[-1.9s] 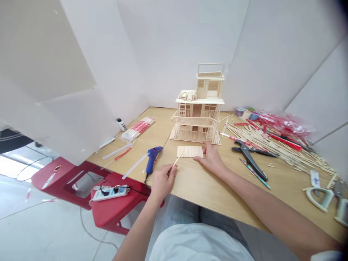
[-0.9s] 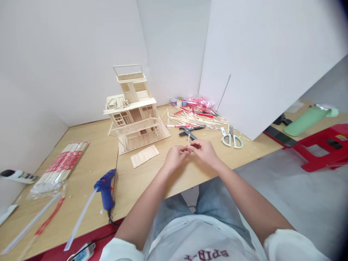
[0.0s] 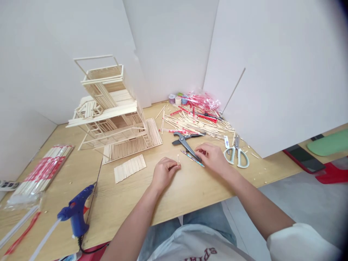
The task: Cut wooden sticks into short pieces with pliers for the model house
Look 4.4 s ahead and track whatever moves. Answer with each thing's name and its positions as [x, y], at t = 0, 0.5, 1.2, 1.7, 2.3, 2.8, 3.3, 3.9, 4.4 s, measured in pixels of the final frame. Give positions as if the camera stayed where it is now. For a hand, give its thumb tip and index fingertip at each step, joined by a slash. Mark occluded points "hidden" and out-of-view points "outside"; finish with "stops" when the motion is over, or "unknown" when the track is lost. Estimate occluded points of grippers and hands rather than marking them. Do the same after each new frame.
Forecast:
black cutting pliers: [186, 144] [186, 144] [186, 144] [186, 143] [194, 136] [196, 159] [193, 163] [193, 167] [196, 169]
thin wooden stick: [178, 161] [178, 158] [168, 150] [171, 147] [174, 152] [179, 157] [181, 161] [181, 166] [182, 172]
left hand: [181, 166]/[181, 167] [181, 166]/[181, 167] [179, 161]/[179, 164] [180, 157]/[181, 158] [181, 165]/[182, 168] [183, 173]/[183, 176] [182, 177]/[184, 179] [183, 179]/[184, 180] [184, 181]/[184, 182]
right hand: [195, 154]/[193, 154] [190, 163]/[190, 163] [209, 153]/[207, 145] [191, 152]/[189, 136] [205, 139]/[201, 130] [196, 165]/[207, 173] [196, 175]/[208, 176] [193, 176]/[206, 179] [196, 178]/[207, 180]

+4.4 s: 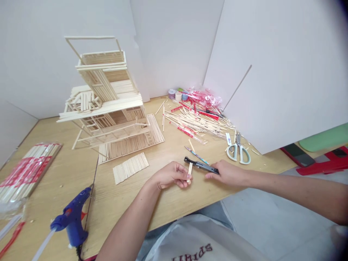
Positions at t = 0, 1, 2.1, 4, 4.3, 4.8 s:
black cutting pliers: [202, 166] [171, 129] [182, 138] [200, 109] [208, 100] [181, 135]
thin wooden stick: [190, 170] [180, 153] [177, 150] stops
thin wooden stick: hidden hidden hidden hidden [202, 120] [179, 147]
left hand: [194, 179]/[192, 180] [180, 158]/[182, 158] [180, 154]/[180, 155] stops
right hand: [204, 175]/[212, 177] [182, 130]/[178, 128] [181, 153]/[182, 148] [201, 118]/[206, 113] [201, 121]/[204, 117] [181, 150]/[181, 146]

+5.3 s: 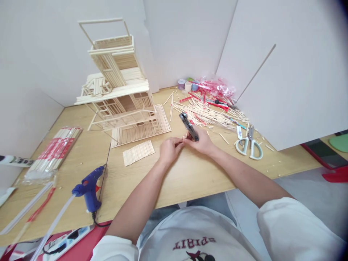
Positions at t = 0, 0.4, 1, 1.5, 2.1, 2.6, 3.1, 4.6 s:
black cutting pliers: [189, 126] [200, 117] [196, 123] [200, 136] [200, 141] stops
left hand: [185, 143]/[186, 142] [180, 137]/[184, 139] [183, 141]/[182, 148] [184, 143]/[183, 149] [185, 144]/[183, 152] stops
right hand: [184, 141]/[187, 138] [185, 136]/[194, 131] [186, 134]/[192, 136] [197, 143]/[204, 151] [197, 147]/[210, 158] stops

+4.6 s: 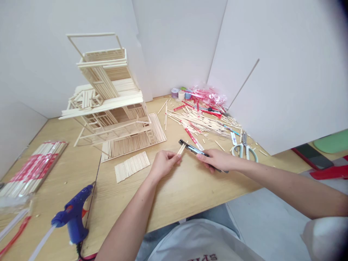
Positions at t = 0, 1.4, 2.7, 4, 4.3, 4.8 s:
black cutting pliers: [197, 151] [207, 158] [204, 107] [192, 127] [190, 128] [186, 133]
thin wooden stick: [181, 149] [193, 155] [182, 146] [181, 147] [180, 147] [180, 150]
thin wooden stick: [182, 149] [195, 155] [185, 146] [182, 147] [182, 147] [176, 146]
left hand: [182, 156]/[180, 164] [194, 161]/[189, 169] [186, 151]/[185, 155] [185, 152]/[186, 153] [184, 152]/[185, 153] [177, 150]/[173, 152]
right hand: [195, 156]/[208, 167] [206, 166]/[212, 171] [203, 115]/[210, 112] [180, 148]/[187, 143] [180, 147]/[187, 144] [183, 147]/[185, 142]

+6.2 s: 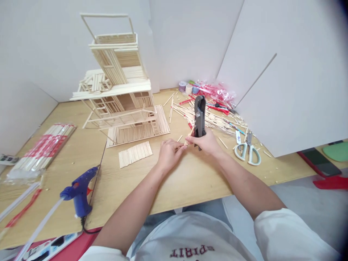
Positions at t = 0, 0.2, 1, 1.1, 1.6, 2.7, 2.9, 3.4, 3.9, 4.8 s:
black cutting pliers: [200, 120] [198, 120] [206, 146] [206, 147] [209, 148] [225, 114] [231, 106] [232, 106] [197, 136] [206, 126]
thin wooden stick: [185, 144] [185, 141] [189, 146] [189, 147] [196, 147] [180, 137] [175, 137] [185, 140] [190, 148] [191, 145]
thin wooden stick: [190, 134] [188, 135] [192, 144] [192, 145] [198, 145] [181, 137] stops
thin wooden stick: hidden hidden hidden hidden hidden hidden hidden [213, 126] [193, 145] [196, 139]
left hand: [187, 146]/[187, 149] [187, 145]/[186, 152] [188, 152]/[185, 159] [188, 152]/[185, 159] [194, 152]/[190, 160] [179, 143]/[177, 146] [174, 140]/[172, 145] [188, 146]/[189, 143] [192, 153]/[193, 154] [192, 150]/[193, 152]
right hand: [183, 138]/[192, 136] [184, 136]/[194, 135] [204, 159]/[213, 162] [204, 160]/[213, 163] [208, 159]/[218, 163] [230, 123]/[231, 118] [232, 117]/[235, 114] [213, 126]/[217, 122] [193, 150]/[193, 145] [190, 141]/[197, 141]

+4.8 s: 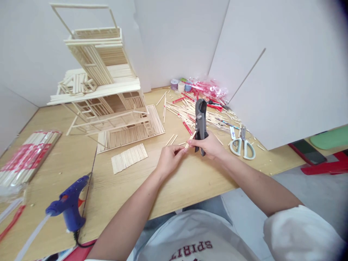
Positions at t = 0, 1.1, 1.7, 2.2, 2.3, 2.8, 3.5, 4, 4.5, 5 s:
black cutting pliers: [201, 124] [201, 145] [214, 145] [209, 126] [208, 126] [223, 109] [213, 102] [239, 92] [198, 127] [194, 141]
thin wooden stick: [187, 144] [186, 144] [192, 146] [174, 138] [174, 137] [173, 137] [175, 136] [180, 135] [188, 144] [188, 148]
thin wooden stick: [191, 138] [188, 142] [193, 145] [176, 138] [175, 137] hidden hidden hidden hidden hidden
thin wooden stick: hidden hidden hidden hidden hidden hidden hidden [226, 108] [192, 140] [190, 146]
left hand: [188, 150]/[189, 151] [182, 150]/[183, 154] [188, 151]/[187, 155] [172, 142]/[171, 144] [171, 141]/[170, 144] [170, 141]/[169, 144] [173, 141]/[173, 140] [179, 142]/[180, 142] [188, 150]/[191, 150] [189, 153]/[189, 153]
right hand: [185, 141]/[193, 140] [199, 158]/[210, 161] [212, 153]/[220, 159] [220, 140]/[217, 136] [219, 140]/[217, 136] [225, 124]/[227, 121] [221, 110]/[221, 104] [221, 108]/[227, 106] [191, 146]/[192, 143] [189, 152]/[190, 148]

